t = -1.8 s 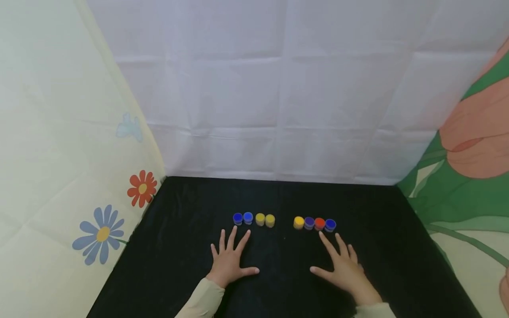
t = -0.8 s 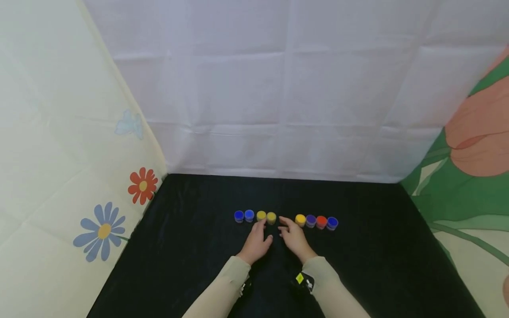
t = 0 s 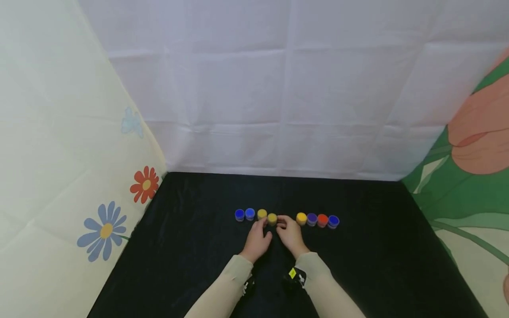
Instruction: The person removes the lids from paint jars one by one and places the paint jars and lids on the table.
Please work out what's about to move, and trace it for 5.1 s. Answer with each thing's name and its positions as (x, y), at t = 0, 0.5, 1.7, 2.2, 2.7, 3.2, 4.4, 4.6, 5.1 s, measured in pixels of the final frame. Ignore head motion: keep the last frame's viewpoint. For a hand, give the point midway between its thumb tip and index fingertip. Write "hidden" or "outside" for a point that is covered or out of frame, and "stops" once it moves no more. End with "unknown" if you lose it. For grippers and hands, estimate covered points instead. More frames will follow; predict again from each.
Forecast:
small yellow paint jar: (272, 221) (272, 230) (276, 249) stops
clear lid with yellow paint: (272, 217) (272, 227) (276, 246) stops
left hand: (279, 225) (278, 233) (284, 244) stops
right hand: (288, 223) (288, 232) (290, 251) stops

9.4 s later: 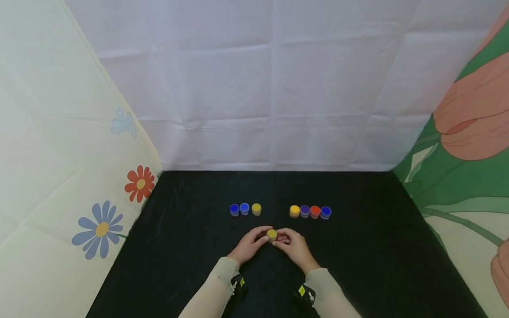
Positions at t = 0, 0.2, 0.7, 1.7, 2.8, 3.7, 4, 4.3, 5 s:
small yellow paint jar: (272, 237) (272, 237) (272, 237) (273, 238) (271, 221) (271, 211) stops
clear lid with yellow paint: (272, 233) (272, 233) (272, 233) (272, 232) (261, 235) (265, 243) stops
left hand: (281, 233) (282, 233) (281, 233) (282, 236) (273, 235) (275, 244) (276, 244) (276, 244) (271, 238)
right hand: (284, 239) (285, 239) (284, 239) (282, 239) (282, 224) (281, 212) (281, 212) (282, 212) (282, 220)

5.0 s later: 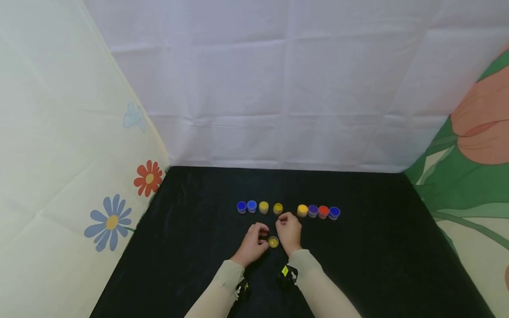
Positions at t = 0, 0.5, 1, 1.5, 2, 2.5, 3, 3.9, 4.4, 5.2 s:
small yellow paint jar: (263, 208) (263, 208) (264, 210) (269, 219) (274, 225) stops
clear lid with yellow paint: (263, 205) (263, 205) (264, 207) (269, 216) (274, 222) stops
left hand: (278, 237) (271, 217) (270, 216) (274, 221) (281, 222) stops
right hand: (289, 219) (280, 216) (280, 215) (285, 220) (290, 226) stops

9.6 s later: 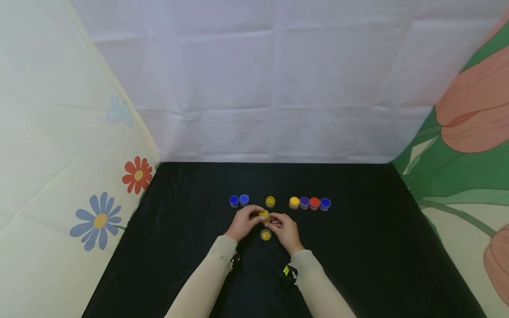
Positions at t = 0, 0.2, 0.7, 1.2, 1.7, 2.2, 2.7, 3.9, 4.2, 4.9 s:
small yellow paint jar: (266, 220) (266, 219) (262, 212) (259, 206) (259, 204) stops
clear lid with yellow paint: (263, 215) (258, 212) (250, 225) (254, 235) stops
left hand: (275, 215) (269, 211) (264, 224) (264, 234) (264, 238) (266, 236) (265, 235) (250, 199) (252, 199) (256, 206)
right hand: (277, 220) (277, 220) (274, 214) (269, 208) (271, 207) (273, 206) (273, 208) (259, 206) (259, 207) (263, 209)

